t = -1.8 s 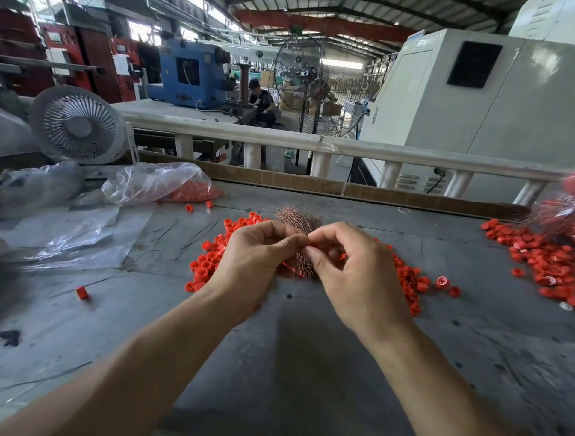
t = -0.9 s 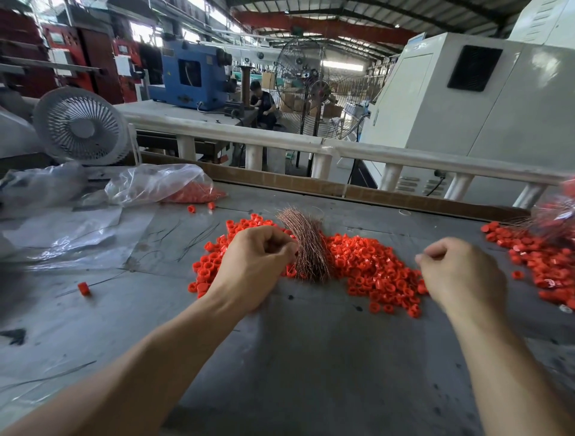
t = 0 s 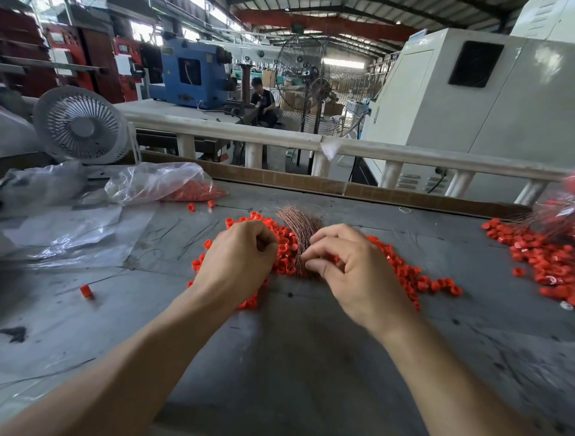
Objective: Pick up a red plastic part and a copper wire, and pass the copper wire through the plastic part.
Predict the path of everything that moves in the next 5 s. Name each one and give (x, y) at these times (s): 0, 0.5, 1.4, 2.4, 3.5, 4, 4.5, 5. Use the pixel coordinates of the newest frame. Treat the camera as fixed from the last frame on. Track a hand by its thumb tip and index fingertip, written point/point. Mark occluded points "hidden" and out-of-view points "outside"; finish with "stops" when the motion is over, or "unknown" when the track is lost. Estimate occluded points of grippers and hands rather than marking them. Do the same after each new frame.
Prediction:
red plastic cap: hidden hidden (298, 233) (309, 230) (316, 231) (314, 228) (311, 222) (307, 227)
thin copper wire: hidden (337, 281) (326, 229) (319, 235) (328, 258) (329, 256) (323, 237) (317, 254)
left hand: (271, 244)/(275, 251) (280, 258)/(275, 248) (299, 241)/(306, 228) (315, 242)/(313, 224) (308, 237)/(318, 223) (307, 235)/(319, 223) (304, 228)/(311, 222) (301, 230)/(307, 227)
right hand: (308, 263)/(303, 261) (367, 209)/(359, 207) (334, 228)/(328, 232) (323, 236)/(318, 244) (330, 232)/(324, 236) (329, 232)/(321, 238) (328, 233)/(328, 247) (310, 241)/(300, 259)

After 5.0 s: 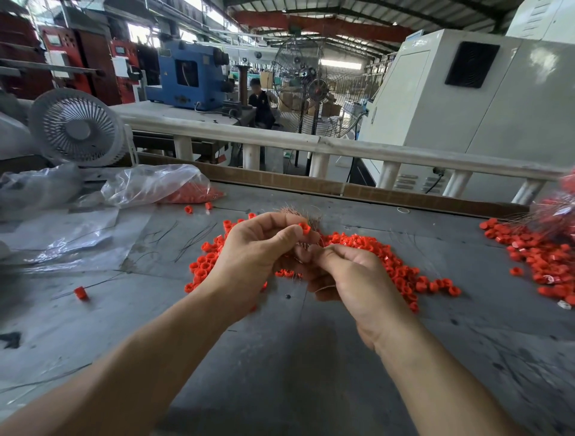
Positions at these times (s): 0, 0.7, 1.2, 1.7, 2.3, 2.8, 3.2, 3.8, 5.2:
red plastic cap: (305, 228) (309, 236) (313, 244) (319, 248) (328, 252) (328, 253) (324, 248) (327, 250) (328, 253)
thin copper wire: (315, 256) (324, 264) (327, 272) (329, 284) (334, 291) (332, 291) (335, 293) (329, 277) (329, 280)
left hand: (299, 232)/(305, 229) (301, 240)/(306, 237) (304, 245)/(310, 243) (312, 249)/(316, 247) (319, 255)/(325, 254) (320, 258)/(328, 256) (318, 249)/(323, 252) (317, 247)/(331, 250) (316, 248)/(329, 261)
right hand: (308, 243)/(298, 261) (352, 277)/(358, 280) (364, 313)/(362, 300) (345, 251)/(347, 257) (336, 254)/(337, 248) (333, 260)/(329, 253) (322, 263)/(322, 245) (323, 256)/(329, 249) (330, 254)/(334, 256)

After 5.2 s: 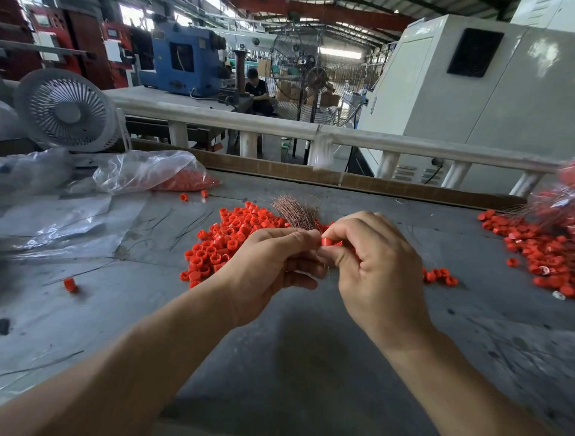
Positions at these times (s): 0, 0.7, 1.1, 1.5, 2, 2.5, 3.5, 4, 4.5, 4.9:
red plastic cap: (326, 241) (328, 232) (323, 238) (314, 243) (315, 245) (420, 254) hidden hidden hidden hidden
thin copper wire: (327, 268) (319, 241) (311, 233) (307, 238) (306, 237) hidden hidden hidden hidden hidden
left hand: (315, 235)/(328, 250) (314, 230)/(323, 235) (311, 226)/(314, 230) (308, 228)/(307, 236) (307, 228)/(310, 236) (303, 232)/(307, 241) (296, 236)/(302, 243) (297, 238)/(304, 244) (305, 241)/(311, 253) (306, 239)/(306, 255)
right hand: (328, 242)/(333, 244) (326, 238)/(327, 224) (321, 244)/(319, 229) (308, 250)/(315, 240) (312, 253)/(313, 239) (411, 258)/(422, 256) (370, 254)/(376, 259) (328, 263)/(336, 268) (329, 251)/(338, 263) (308, 271)/(322, 280)

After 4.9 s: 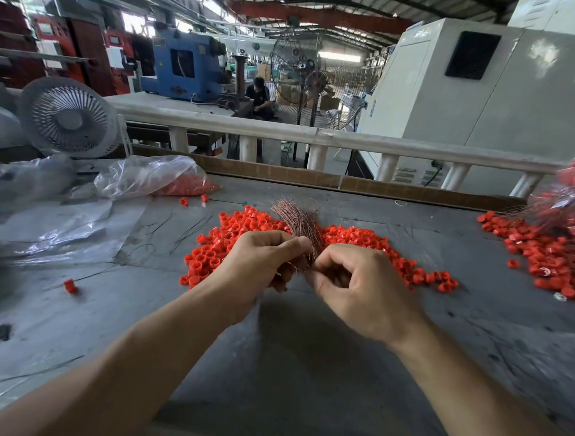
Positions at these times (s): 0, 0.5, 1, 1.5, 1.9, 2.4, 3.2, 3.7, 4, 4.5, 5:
red plastic cap: hidden hidden hidden hidden hidden hidden hidden (304, 234) (310, 238) (315, 237) (315, 240)
thin copper wire: (308, 265) (305, 236) (329, 252) (341, 233) (333, 238) (330, 241) (327, 242) (324, 240) stops
left hand: (305, 242)/(305, 259) (306, 233)/(305, 246) (325, 257)/(324, 270) (265, 245)/(268, 247) (275, 256)/(270, 248) (274, 250)/(270, 248) (298, 245)/(299, 235) (308, 246)/(309, 228) (315, 251)/(314, 236) (314, 250)/(320, 232) (313, 253)/(319, 236)
right hand: (307, 274)/(321, 283) (313, 249)/(337, 283) (331, 237)/(330, 248) (348, 233)/(342, 238) (339, 238)/(333, 245) (335, 241)/(330, 250) (334, 245)/(324, 239) (330, 244)/(325, 238) (326, 244)/(321, 240) stops

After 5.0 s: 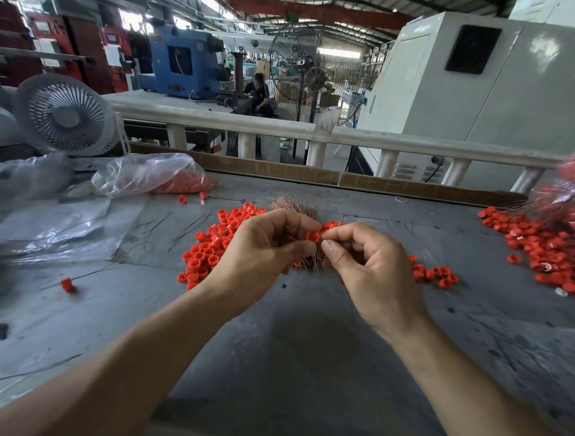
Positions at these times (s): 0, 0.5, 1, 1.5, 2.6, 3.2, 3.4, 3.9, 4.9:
thin copper wire: (321, 240) (321, 242) (320, 239) (323, 238) (321, 241) (325, 240) (324, 241) (322, 240) (317, 259)
left hand: (312, 249)/(318, 232) (316, 252)/(318, 235) (312, 243)/(314, 226) (306, 240)/(324, 227) (307, 243)/(319, 230) (304, 235)/(320, 228) (304, 235)/(320, 227) (303, 239)/(318, 228) (302, 231)/(316, 227)
right hand: (323, 244)/(319, 240) (322, 243)/(319, 243) (323, 242)/(319, 242) (325, 241)/(322, 241) (321, 244)/(319, 247) (325, 244)/(324, 250) (326, 243)/(325, 251) (324, 243)/(322, 251) (345, 245)/(338, 241)

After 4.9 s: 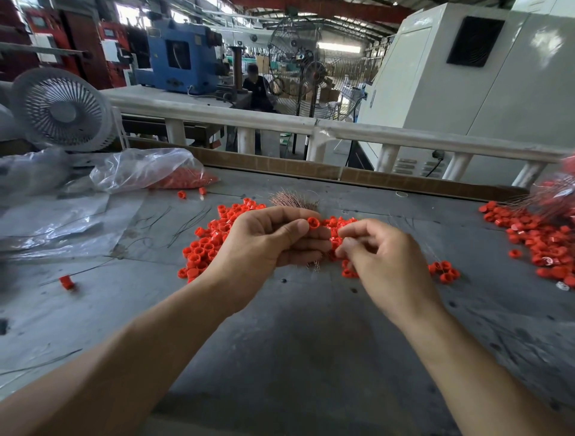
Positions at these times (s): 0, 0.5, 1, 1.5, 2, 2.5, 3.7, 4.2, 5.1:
red plastic cap: (314, 222) (314, 224) (315, 224) (314, 224) (318, 228) (321, 229) (318, 227) (321, 233) (318, 234)
thin copper wire: (317, 253) (318, 257) (320, 257) (323, 260) (330, 272) (329, 277) (318, 254) (317, 244) (309, 233)
left hand: (302, 225)/(317, 222) (304, 227)/(316, 222) (305, 227)/(317, 222) (304, 227)/(317, 221) (309, 229)/(321, 224) (312, 233)/(325, 228) (307, 226)/(319, 232) (311, 226)/(323, 236) (299, 223)/(308, 224)
right hand: (345, 239)/(339, 236) (343, 268)/(339, 268) (349, 266)/(343, 268) (335, 253)/(347, 256) (340, 230)/(339, 222) (323, 235)/(325, 229) (321, 231)/(325, 229) (326, 232)/(328, 235) (312, 239)/(311, 227)

